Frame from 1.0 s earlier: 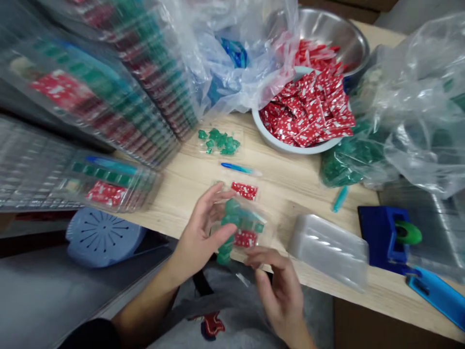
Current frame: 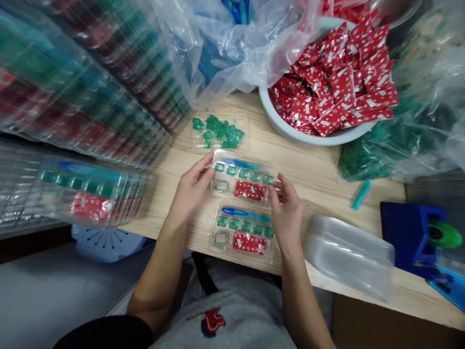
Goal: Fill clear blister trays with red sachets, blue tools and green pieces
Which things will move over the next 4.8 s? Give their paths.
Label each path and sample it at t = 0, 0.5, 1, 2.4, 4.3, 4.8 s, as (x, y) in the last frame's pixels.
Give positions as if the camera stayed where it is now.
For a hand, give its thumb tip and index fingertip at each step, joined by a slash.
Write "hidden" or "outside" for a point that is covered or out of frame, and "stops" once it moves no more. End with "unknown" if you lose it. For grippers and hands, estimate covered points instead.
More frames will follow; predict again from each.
filled clear blister tray: (243, 233) (243, 233) (243, 233) (264, 264) outside outside
blister tray with blue tool and red sachet: (243, 180) (245, 181) (245, 219) (268, 256) outside outside
clear insert with row of green pieces: (243, 174) (246, 174) (247, 208) (269, 241) outside outside
left hand: (215, 169)/(216, 152) (218, 171)/(220, 156) (207, 206)/(206, 178) (208, 257)/(211, 225) outside unknown
right hand: (270, 188)/(275, 173) (271, 186)/(266, 182) (283, 227)/(286, 213) (315, 271)/(299, 240) (292, 281)/(290, 245) (281, 280)/(275, 250)

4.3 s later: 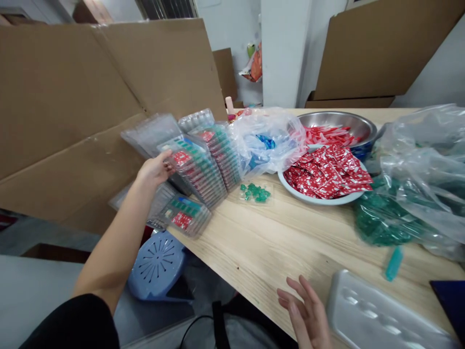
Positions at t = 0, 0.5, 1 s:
left hand: (172, 149)/(176, 154) (172, 151)/(174, 152) (274, 249)/(278, 237)
right hand: (294, 300)/(298, 278) (288, 309)/(288, 291) outside

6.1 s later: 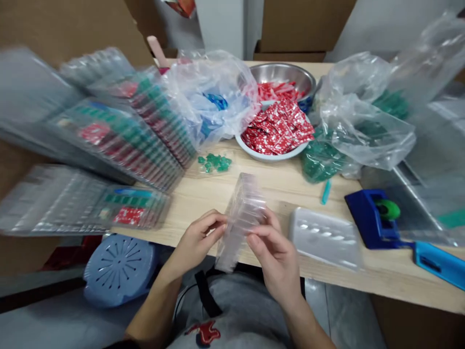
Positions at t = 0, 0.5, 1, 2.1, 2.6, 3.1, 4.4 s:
stack of empty clear blister trays: (241, 221) (247, 219) (243, 242) (239, 231) (329, 215) (263, 223) (265, 220)
left hand: (226, 225)/(231, 227) (226, 229)/(232, 222) (244, 253)/(244, 244) (237, 244)/(234, 244) (242, 249)/(247, 245) (257, 250)/(258, 239) (204, 215)/(213, 207)
right hand: (246, 236)/(239, 237) (253, 235)/(251, 239) (250, 243)/(247, 256) (248, 250)/(245, 255) (345, 235)/(344, 238) (268, 243)/(261, 241) (278, 232)/(273, 232)

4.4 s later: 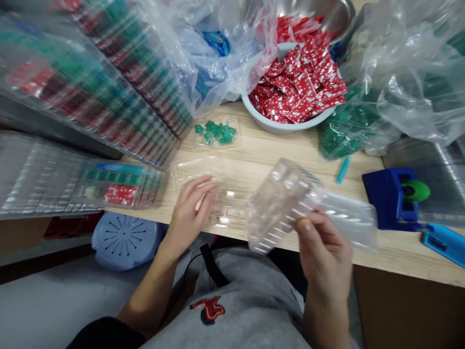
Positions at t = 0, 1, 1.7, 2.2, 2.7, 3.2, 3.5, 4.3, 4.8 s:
stack of empty clear blister trays: (283, 206) (370, 196) (301, 200) (304, 165) (298, 168) (319, 165) (348, 166) (368, 171) (377, 174)
empty clear blister tray: hidden (254, 158) (254, 168) stops
empty clear blister tray: hidden hidden hidden (187, 235) (196, 211) (197, 206) (199, 198) stops
left hand: (208, 197)/(218, 188) (255, 180)/(258, 175) (274, 222)/(277, 221) (174, 248)/(186, 240) (197, 232)/(205, 223) (188, 193)/(194, 184) (204, 178)/(207, 175) (240, 190)/(247, 183) (246, 189)/(255, 186)
right hand: (300, 219)/(294, 220) (398, 225)/(392, 223) (318, 227)/(311, 231) (301, 181)/(307, 181) (296, 180)/(304, 182) (317, 186)/(325, 187) (358, 204)/(367, 204) (382, 207)/(391, 206) (389, 212)/(398, 214)

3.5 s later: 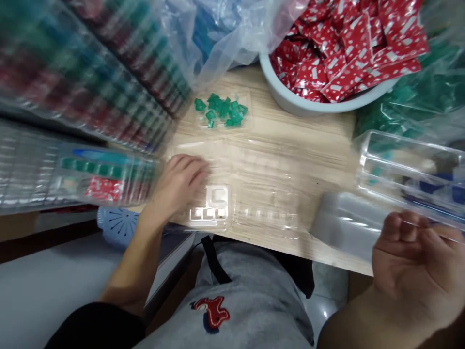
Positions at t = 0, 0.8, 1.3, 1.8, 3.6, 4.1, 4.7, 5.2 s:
stack of empty clear blister trays: (414, 176) (436, 182) (454, 189) outside hidden (399, 233) (411, 218) (393, 213)
empty clear blister tray: (200, 206) (200, 206) (200, 206) (265, 169) (202, 203) (234, 217) (220, 176) (201, 204)
left hand: (207, 172)/(210, 166) (249, 188)/(258, 180) (257, 188)/(268, 185) (254, 173)/(263, 178) (190, 184)/(201, 174) (195, 200)/(204, 192) (211, 171)/(216, 176) (214, 189)/(224, 172)
right hand: (420, 233)/(437, 235) (448, 236)/outside (462, 247)/outside outside unknown

